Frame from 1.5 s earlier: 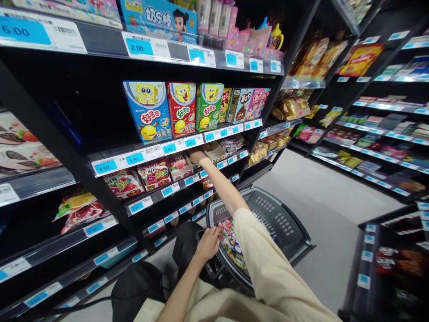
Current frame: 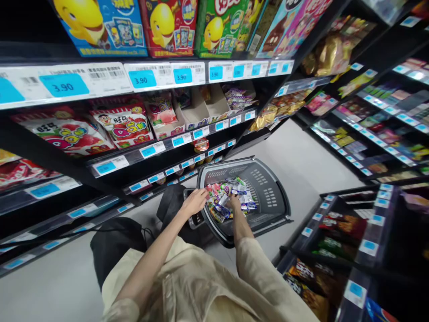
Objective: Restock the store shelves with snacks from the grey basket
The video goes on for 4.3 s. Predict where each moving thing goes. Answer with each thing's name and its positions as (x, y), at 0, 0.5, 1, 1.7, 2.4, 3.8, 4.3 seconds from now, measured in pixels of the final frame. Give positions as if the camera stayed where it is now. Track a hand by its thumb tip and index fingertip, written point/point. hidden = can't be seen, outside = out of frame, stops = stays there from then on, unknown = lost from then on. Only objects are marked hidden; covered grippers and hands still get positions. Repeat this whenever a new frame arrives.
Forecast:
purple gummy candy packet: hidden hidden (223, 191) (140, 220) (122, 224) (123, 215) (125, 211)
left hand: (203, 198)/(208, 197) (208, 199)/(210, 197) (207, 201)/(209, 199) (129, 212)/(154, 202) (102, 219)/(125, 208) (123, 231)/(127, 220) (124, 226)/(123, 216)
right hand: (226, 206)/(230, 198) (221, 208)/(222, 202) (220, 193)/(226, 192) (155, 228)/(141, 233) (135, 229)/(143, 227) (136, 220)/(140, 223) (137, 217)/(139, 221)

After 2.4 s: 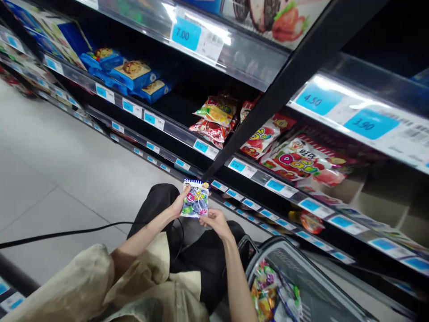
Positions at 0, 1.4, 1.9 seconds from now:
purple gummy candy packet: (195, 199) (202, 197) (205, 194)
left hand: (193, 184)/(205, 191) (196, 209)/(200, 201) (196, 204)/(197, 194)
right hand: (199, 216)/(200, 218) (206, 211)/(203, 214) (207, 209)/(204, 212)

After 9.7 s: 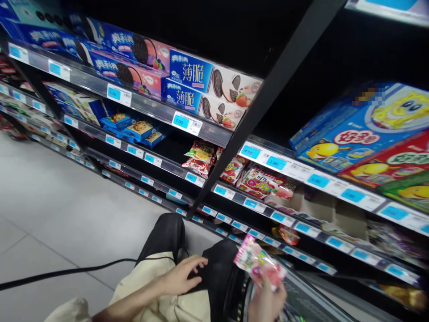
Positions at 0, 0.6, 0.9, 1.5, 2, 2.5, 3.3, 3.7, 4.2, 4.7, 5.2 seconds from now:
pink gummy candy packet: (259, 264) (179, 239) (178, 239) (179, 236) (194, 248) (277, 234) (288, 194) (289, 193) (286, 195) (285, 195) (288, 193)
left hand: (201, 281)/(210, 264) (176, 232)/(187, 232) (172, 227)/(188, 230) (177, 230)/(190, 227) (197, 255)/(203, 243) (229, 266)/(235, 246) (223, 297)/(237, 289) (276, 245)/(286, 231) (277, 219)/(283, 209) (273, 226)/(285, 213) (232, 280)/(242, 275)
right hand: (260, 269)/(272, 273) (188, 253)/(184, 252) (183, 257)/(181, 263) (181, 257)/(199, 235) (183, 271)/(201, 240) (259, 230)/(295, 226) (279, 188)/(300, 190) (282, 197)/(279, 194) (281, 194)/(272, 191) (285, 201)/(276, 195) (284, 297)/(282, 289)

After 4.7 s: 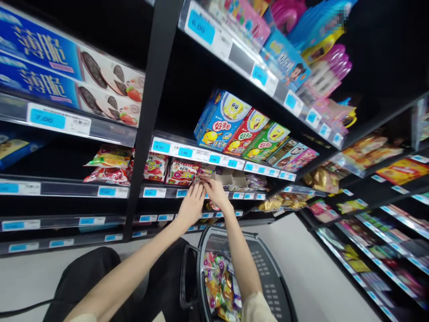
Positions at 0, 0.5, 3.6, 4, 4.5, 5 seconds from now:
yellow gummy candy packet: hidden hidden (134, 254) (123, 261) (129, 268) (144, 258)
left hand: (201, 204)/(206, 190) (183, 270)/(190, 259) (121, 254)/(129, 245) (106, 260)/(119, 260) (115, 265)/(125, 265) (153, 293)/(166, 267)
right hand: (203, 182)/(197, 179) (221, 251)/(219, 246) unknown

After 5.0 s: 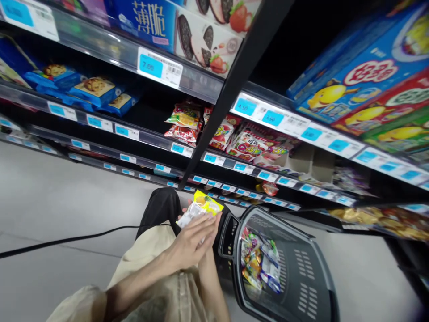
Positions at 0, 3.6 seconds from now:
yellow gummy candy packet: (200, 209) (326, 163)
left hand: (208, 238)/(220, 225) (183, 249)/(191, 250)
right hand: (201, 218)/(194, 211) (319, 167)/(317, 162)

